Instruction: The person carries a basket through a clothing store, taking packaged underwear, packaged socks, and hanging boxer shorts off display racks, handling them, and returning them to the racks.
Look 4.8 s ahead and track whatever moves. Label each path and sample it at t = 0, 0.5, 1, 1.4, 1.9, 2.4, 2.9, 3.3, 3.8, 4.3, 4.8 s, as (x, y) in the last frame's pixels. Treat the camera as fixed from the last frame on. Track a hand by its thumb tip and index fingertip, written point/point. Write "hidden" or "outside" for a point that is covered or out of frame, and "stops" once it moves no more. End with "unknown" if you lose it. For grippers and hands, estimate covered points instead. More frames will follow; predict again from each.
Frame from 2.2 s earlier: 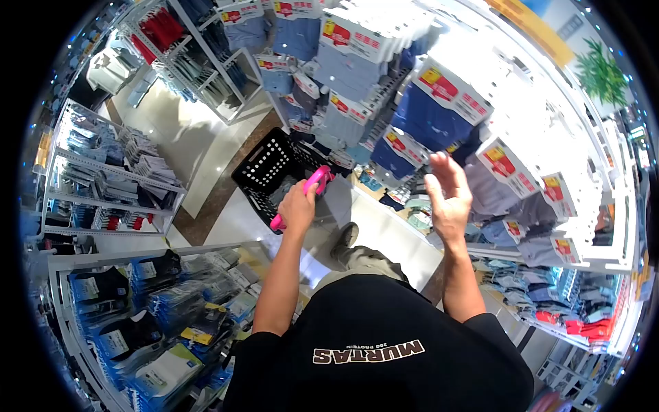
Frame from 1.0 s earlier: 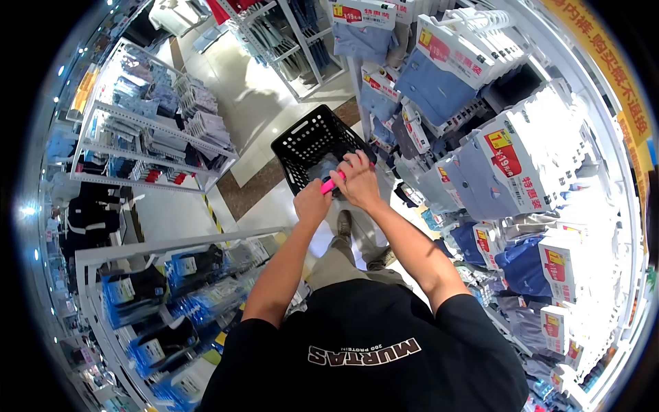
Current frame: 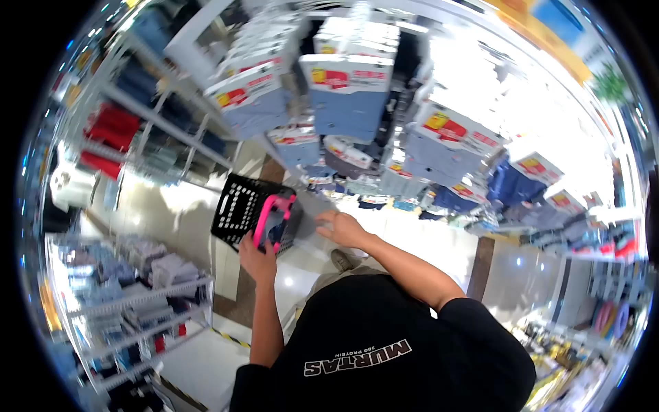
navy underwear on hanger card: (518, 179) (518, 179) (507, 170) (515, 224) (449, 239) (461, 234) (451, 228) (512, 214) (519, 177) stops
left hand: (265, 242)/(250, 233) (406, 249)/(403, 243) (438, 251)/(433, 245) (483, 249)/(483, 223) (452, 233)/(447, 243) (456, 240)/(454, 241) (451, 221)/(447, 235) (448, 235)/(447, 245) (451, 250)/(448, 256) (441, 254)/(438, 260) (442, 255)/(440, 258)
right hand: (320, 231)/(319, 220) (536, 202)/(546, 198) (548, 185)/(545, 174) (559, 213)/(559, 195) (467, 245)/(464, 237) (490, 228)/(478, 227) (456, 250)/(460, 235) (528, 227)/(527, 221) (537, 185)/(538, 178) (498, 215)/(502, 207) (472, 207)/(474, 202)

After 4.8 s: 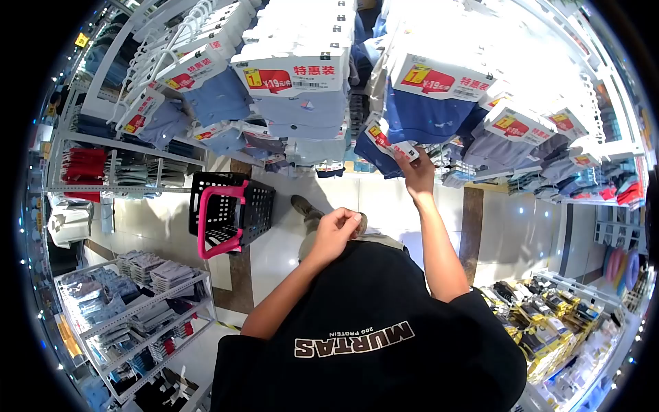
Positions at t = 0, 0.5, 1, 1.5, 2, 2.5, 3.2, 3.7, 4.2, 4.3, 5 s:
navy underwear on hanger card: (383, 150) (377, 194) (353, 202) (356, 204) (394, 166) (385, 150) (390, 149) (397, 152) stops
pale gray-green underwear on hanger card: (317, 150) (317, 150) (317, 150) (317, 150) (317, 150) (317, 150) (326, 149) (327, 168) (358, 204) (361, 194) (354, 197)
left hand: (359, 217)/(359, 221) (363, 218)/(364, 211) (349, 202)/(348, 202) (343, 208)/(341, 204) (367, 216)/(369, 210) (348, 212)/(349, 209) (312, 144)/(299, 132) (297, 159)/(301, 154) (338, 183)/(346, 181) (344, 193)/(354, 195) (339, 181)/(339, 191)
right hand: (397, 155)/(405, 149) (401, 178)/(408, 159) (353, 223)/(357, 203) (380, 192)/(370, 200) (415, 169)/(413, 167) (399, 156)/(399, 150) (396, 161)/(402, 153) (398, 167)/(407, 158) (370, 182)/(375, 162) (378, 174)/(387, 156) (349, 224)/(354, 201)

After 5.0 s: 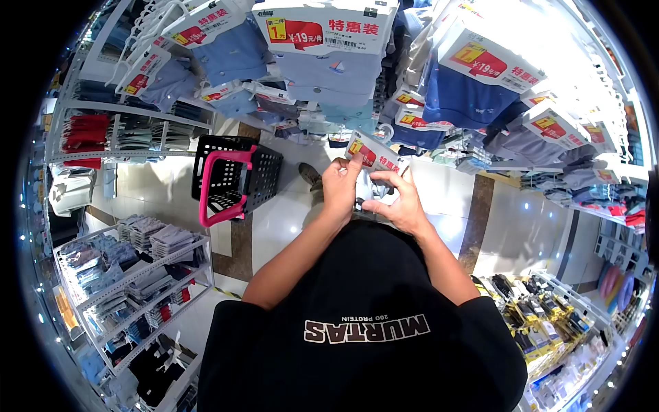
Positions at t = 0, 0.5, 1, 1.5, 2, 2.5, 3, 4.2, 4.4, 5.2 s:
pale gray-green underwear on hanger card: (374, 173) (380, 176) (364, 153) (340, 135) (337, 123) (340, 113) stops
dark gray underwear on hanger card: (278, 103) (278, 103) (278, 103) (278, 103) (278, 103) (278, 103) (278, 103) (263, 174) (254, 174) (249, 166)
left hand: (360, 154)/(358, 165) (355, 170)/(362, 175) (337, 161)/(345, 163) (332, 147)/(330, 144) (323, 153)/(318, 146) (323, 177)/(325, 177) (288, 185)/(289, 182) (236, 182)/(249, 176) (235, 180)/(245, 176) (232, 168)/(246, 168)
right hand: (367, 202)/(374, 178) (412, 158)/(402, 152) (383, 147)/(375, 139) (356, 128)/(348, 126) (351, 122)/(346, 116) (341, 162)/(344, 150) (276, 121)/(295, 91) (260, 146)/(270, 138) (249, 149)/(259, 138) (259, 150)/(259, 151)

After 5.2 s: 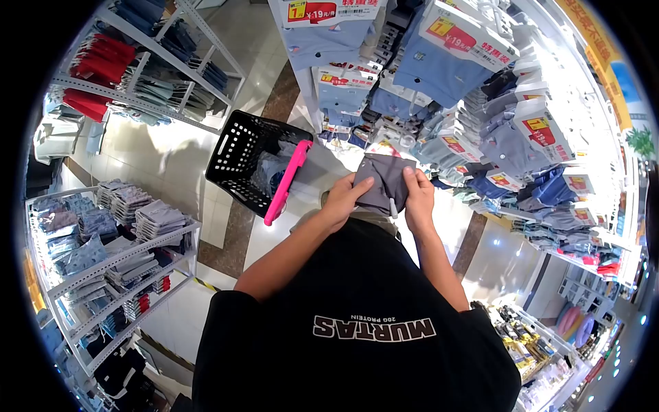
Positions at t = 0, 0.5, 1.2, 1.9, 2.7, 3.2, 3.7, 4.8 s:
dark gray underwear on hanger card: (382, 179) (389, 180) (377, 179) (393, 135) (394, 116) stops
light blue underwear on hanger card: (343, 92) (343, 92) (343, 92) (343, 92) (343, 112) (376, 166) (372, 164) (367, 169)
left hand: (371, 177)/(376, 179) (376, 190)/(379, 183) (360, 177)/(365, 176) (339, 132)/(336, 128) (326, 95)/(328, 92) (356, 142)/(365, 139) (362, 166)/(367, 169) (349, 177)/(349, 173)
right hand: (407, 170)/(399, 168) (415, 172)/(404, 169) (387, 183)/(386, 178) (413, 141)/(406, 137) (388, 199)/(388, 194) (395, 150)/(416, 125) (378, 184)/(380, 174) (385, 173)/(380, 169)

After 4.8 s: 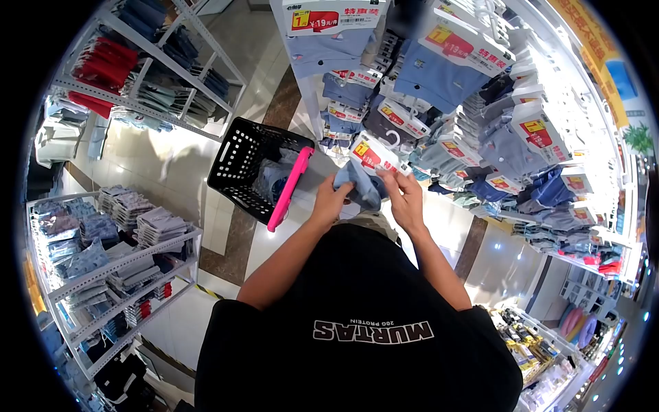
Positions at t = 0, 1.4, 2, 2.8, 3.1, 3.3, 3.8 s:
light blue underwear on hanger card: (369, 175) (346, 107) (344, 99) stops
pale lavender underwear on hanger card: (329, 39) (329, 39) (345, 46) (378, 174) (367, 174) (361, 168) (376, 170)
left hand: (351, 182)/(351, 179) (296, 81)/(279, 69) (314, 42)/(314, 38) (358, 178)/(365, 182) (348, 170)/(353, 176) (337, 160)/(347, 164) (365, 175)/(365, 175)
right hand: (387, 178)/(382, 175) (356, 115)/(349, 110) (362, 154)/(365, 140) (402, 157)/(399, 148) (371, 184)/(372, 172) (355, 210)/(363, 175) (405, 171)/(394, 173)

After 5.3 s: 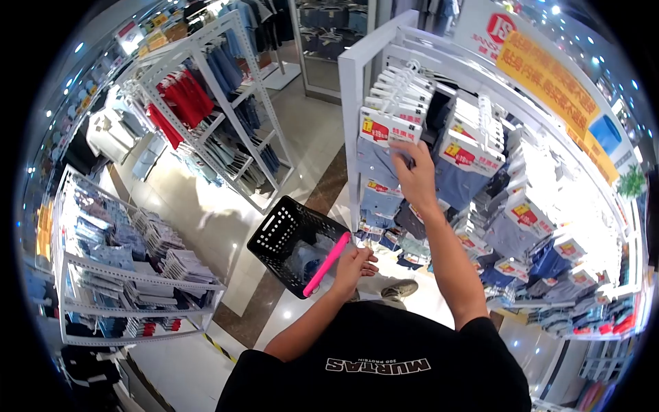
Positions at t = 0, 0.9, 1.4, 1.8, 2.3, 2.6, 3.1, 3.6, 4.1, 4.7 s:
blue patterned underwear on hanger card: (462, 172) (443, 164) (462, 215) (424, 250) (406, 260) (404, 261) (431, 240) (456, 172) (468, 175) (468, 175)
lavender sailboat underwear on hanger card: (514, 227) (514, 227) (514, 227) (514, 227) (514, 227) (514, 227) (514, 227) (514, 227) (514, 227) (505, 210)
left hand: (366, 249)/(372, 253) (383, 269)/(385, 273) (395, 244)/(400, 240) (397, 248)/(403, 258) (399, 249)/(403, 256) (378, 238)/(393, 245) (391, 253)/(395, 256) (390, 261)/(394, 266) (397, 265)/(399, 270) (393, 262)/(395, 267)
right hand: (396, 155)/(394, 145) (464, 178)/(473, 169) (502, 203)/(498, 192) (457, 241)/(465, 225) (411, 265)/(412, 261) (435, 249)/(424, 253) (450, 236)/(448, 228) (471, 176)/(471, 169) (528, 242)/(537, 235) (531, 224)/(534, 221)

